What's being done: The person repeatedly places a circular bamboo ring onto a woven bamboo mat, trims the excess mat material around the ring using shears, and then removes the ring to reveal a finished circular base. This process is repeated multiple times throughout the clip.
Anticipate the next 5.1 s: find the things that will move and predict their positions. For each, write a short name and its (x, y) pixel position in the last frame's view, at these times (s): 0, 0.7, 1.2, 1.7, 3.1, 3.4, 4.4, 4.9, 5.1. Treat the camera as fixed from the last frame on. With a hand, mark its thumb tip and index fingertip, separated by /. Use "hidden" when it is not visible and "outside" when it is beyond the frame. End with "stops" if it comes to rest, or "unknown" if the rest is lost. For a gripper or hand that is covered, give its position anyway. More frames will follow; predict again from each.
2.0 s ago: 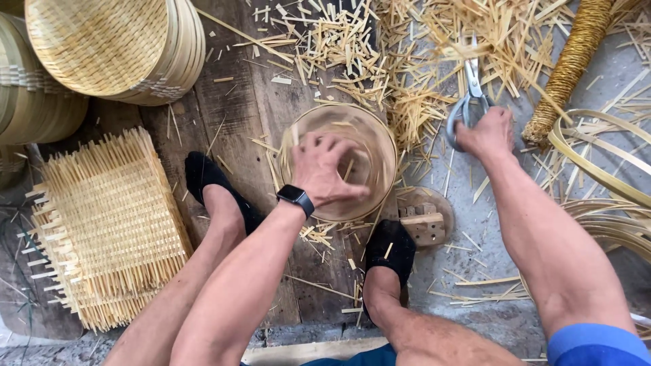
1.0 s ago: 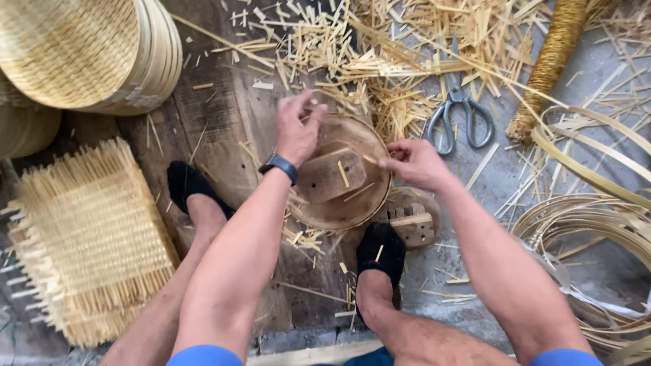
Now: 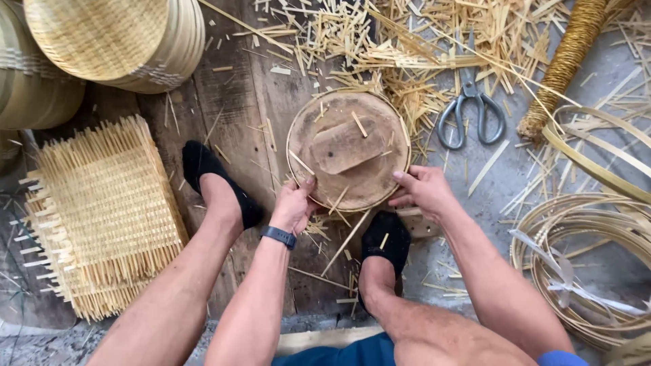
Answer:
round wooden mold with block handle: (348, 149) (342, 145) (364, 129) (387, 124) (381, 144) (367, 143) (330, 139) stops
round woven bamboo tray: (348, 149) (342, 147) (342, 116) (373, 105) (299, 111) (334, 119) outside outside (103, 29)
left hand: (312, 176)/(317, 176) (314, 186)/(316, 187) (310, 151)/(313, 124) (349, 131)/(352, 102) (213, 74)/(241, 73) (290, 85)/(287, 85) (130, 54)/(138, 37) (146, 52)/(150, 37) (120, 86)/(81, 68)
right hand: (395, 171)/(390, 174) (382, 181)/(390, 172) (351, 146)/(392, 106) (377, 133)/(401, 108) (415, 159)/(403, 158) (378, 191)/(372, 199) (369, 199)/(368, 196) stops

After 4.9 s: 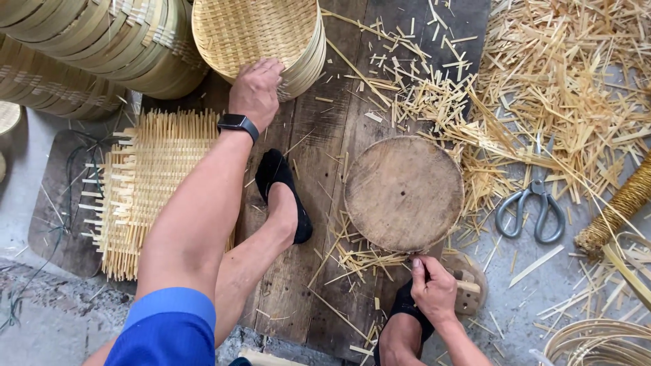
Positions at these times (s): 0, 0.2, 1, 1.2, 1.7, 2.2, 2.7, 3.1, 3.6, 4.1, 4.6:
round woven bamboo tray: (255, 25) (271, 57) stops
woven bamboo mat: (163, 173) (163, 173) (150, 146) (365, 182) (407, 193) (407, 190) (423, 206) stops
left hand: (275, 76)/(282, 65) (243, 95)/(223, 74) (137, 143)/(140, 140) (336, 221)/(363, 200) (347, 181)/(322, 161) (353, 180)/(338, 164) (368, 168)/(346, 133) (466, 277)/(481, 276) (512, 274)/(529, 254) (454, 182)/(453, 254) (430, 186)/(427, 234)
right hand: (416, 260)/(417, 256) (418, 261)/(418, 257) (432, 254)/(426, 250) (492, 233)/(463, 224) (471, 216)/(474, 205) (529, 215)/(552, 208) (644, 303)/(646, 309) outside outside (458, 277)/(452, 262) (454, 246)/(460, 237)

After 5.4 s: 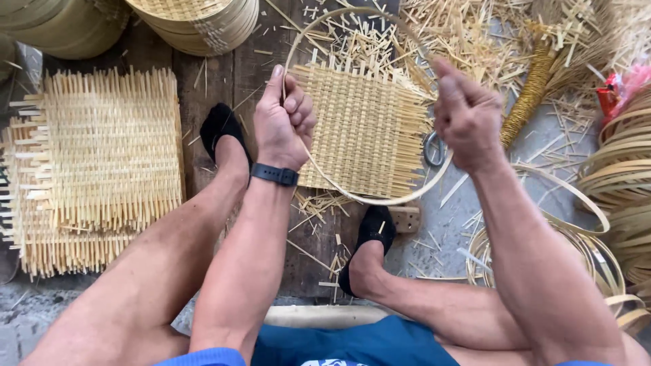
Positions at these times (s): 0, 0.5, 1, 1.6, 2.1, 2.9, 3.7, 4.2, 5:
woven bamboo mat: (356, 130) (356, 130) (356, 130) (356, 130) (356, 130) (356, 130) (367, 129) (364, 125) (366, 95)
thin bamboo ring: (368, 106) (379, 156) (341, 128) (342, 129) (343, 129) (349, 131) (359, 134) (358, 131) (355, 107)
left hand: (278, 68)/(295, 85) (342, 75)/(330, 95) (285, 115)/(280, 110) (282, 123)/(280, 117) (289, 126)/(283, 123) (325, 96)/(314, 77) (357, 78)/(358, 72) (355, 73)/(355, 70) (347, 45)/(338, 49)
right hand: (448, 74)/(433, 62) (435, 116)/(423, 102) (396, 128)/(397, 122) (391, 130)/(398, 124) (394, 133)/(400, 132) (346, 177)/(361, 117) (351, 188)/(349, 187) (340, 189)/(341, 197) (328, 161)/(328, 130)

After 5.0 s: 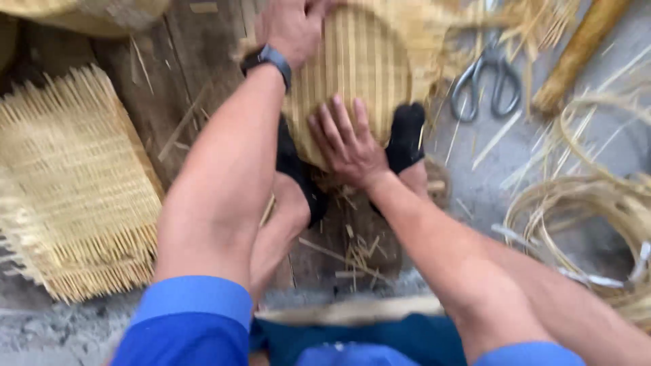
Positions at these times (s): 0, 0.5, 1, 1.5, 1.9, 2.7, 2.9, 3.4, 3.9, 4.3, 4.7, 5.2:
metal shears: (489, 61) (489, 61) (489, 61) (489, 61) (489, 61) (483, 81) (444, 154) (411, 103) (413, 100) (408, 92) (404, 92) (411, 96)
round wooden mold with block handle: hidden hidden hidden hidden (318, 50) (329, 109) (324, 123) (336, 127) (334, 131) (326, 126) stops
woven bamboo mat: (351, 81) (339, 99) (338, 101) (338, 103) (319, 72) (338, 106) (331, 123) (338, 129) (336, 135) (326, 131) stops
thin bamboo ring: (349, 86) (339, 96) (338, 100) (338, 103) (328, 82) (330, 108) (324, 123) (336, 127) (336, 131) (328, 126) stops
left hand: outside/(320, 3) (330, 23)/(328, 30) (333, 8)/(332, 29) (344, 34)/(327, 24) (326, 100)/(336, 81) (351, 144)/(331, 71) (333, 167)/(348, 103) (353, 157)/(336, 91) (342, 160)/(345, 90) (331, 161)/(343, 93) (328, 154)/(338, 87) (320, 154)/(344, 94)
right hand: (326, 155)/(317, 123) (349, 25)/(345, 18) (380, 27)/(382, 65) (397, 34)/(394, 55) (511, 92)/(516, 95) (455, 127)/(451, 119) (423, 172)/(424, 179) (414, 128)/(436, 106) (423, 102)/(442, 96) (429, 97)/(437, 92) (410, 111)/(429, 90) (433, 106)/(439, 102)

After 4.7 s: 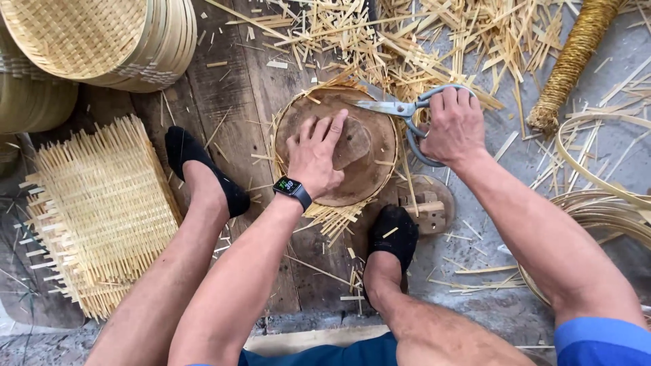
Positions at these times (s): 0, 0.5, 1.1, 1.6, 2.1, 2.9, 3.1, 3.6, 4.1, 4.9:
metal shears: (410, 110) (419, 112) (404, 106) (405, 101) (410, 110) (413, 105) (424, 109) (421, 104) (417, 101) (430, 92)
woven bamboo mat: (336, 149) (332, 147) (335, 149) (335, 145) (330, 147) (343, 138) (341, 138) (344, 140) (343, 140) (341, 145)
left hand: (336, 172)/(343, 108) (328, 172)/(348, 115) (369, 173)/(351, 125) (359, 188)/(358, 138) (366, 168)/(333, 105) (361, 166)/(331, 105) (352, 167)/(335, 102) (364, 170)/(347, 111) (375, 167)/(354, 119) (345, 194)/(364, 147)
right hand: (420, 127)/(438, 106) (445, 121)/(451, 117) (415, 121)/(437, 105) (419, 115)/(440, 99) (432, 116)/(441, 106) (419, 116)/(446, 106) (453, 119)/(459, 114) (444, 109)/(453, 105) (429, 108)/(450, 101) (442, 108)/(459, 106)

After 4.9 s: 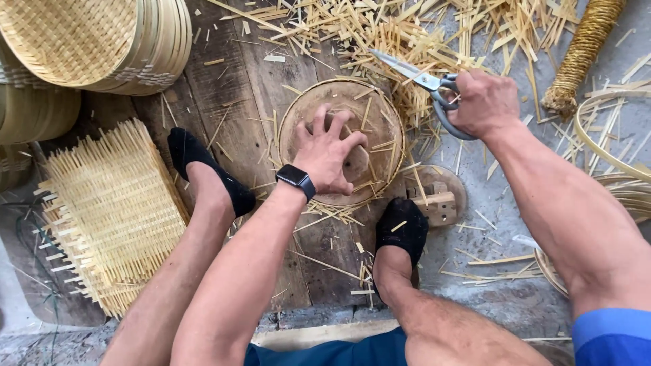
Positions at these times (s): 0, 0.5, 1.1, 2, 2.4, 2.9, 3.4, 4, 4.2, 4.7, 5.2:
metal shears: (432, 84) (438, 81) (479, 67) stops
round wooden mold with block handle: (341, 143) (341, 145) (342, 146) (342, 148) (345, 145) (339, 140) (356, 139) (390, 161) (367, 151) hidden hidden
woven bamboo mat: (341, 143) (341, 145) (342, 146) (342, 148) (345, 145) (339, 140) (344, 118) (245, 118) (223, 114) (326, 152) (353, 145)
thin bamboo ring: (341, 143) (341, 145) (342, 146) (342, 148) (345, 145) (339, 140) (344, 118) (245, 118) (223, 114) (326, 152) (353, 145)
left hand: (346, 193)/(363, 144) (334, 197)/(362, 155) (379, 93)/(369, 86) (292, 125)/(282, 124) (307, 187)/(313, 186) (310, 189)/(309, 184) (317, 166)/(300, 124) (159, 99)/(188, 127) (116, 98)/(148, 107) (255, 95)/(271, 97) (297, 78)/(303, 74)
right hand: (446, 100)/(463, 98) (454, 103)/(467, 97) (397, 132)/(401, 132) (393, 164)/(403, 163) (391, 171)/(386, 168) (388, 166)/(389, 160) (344, 144)/(373, 115) (423, 173)/(400, 152) (415, 160)/(393, 151) (426, 143)/(440, 117) (416, 122)/(415, 108)

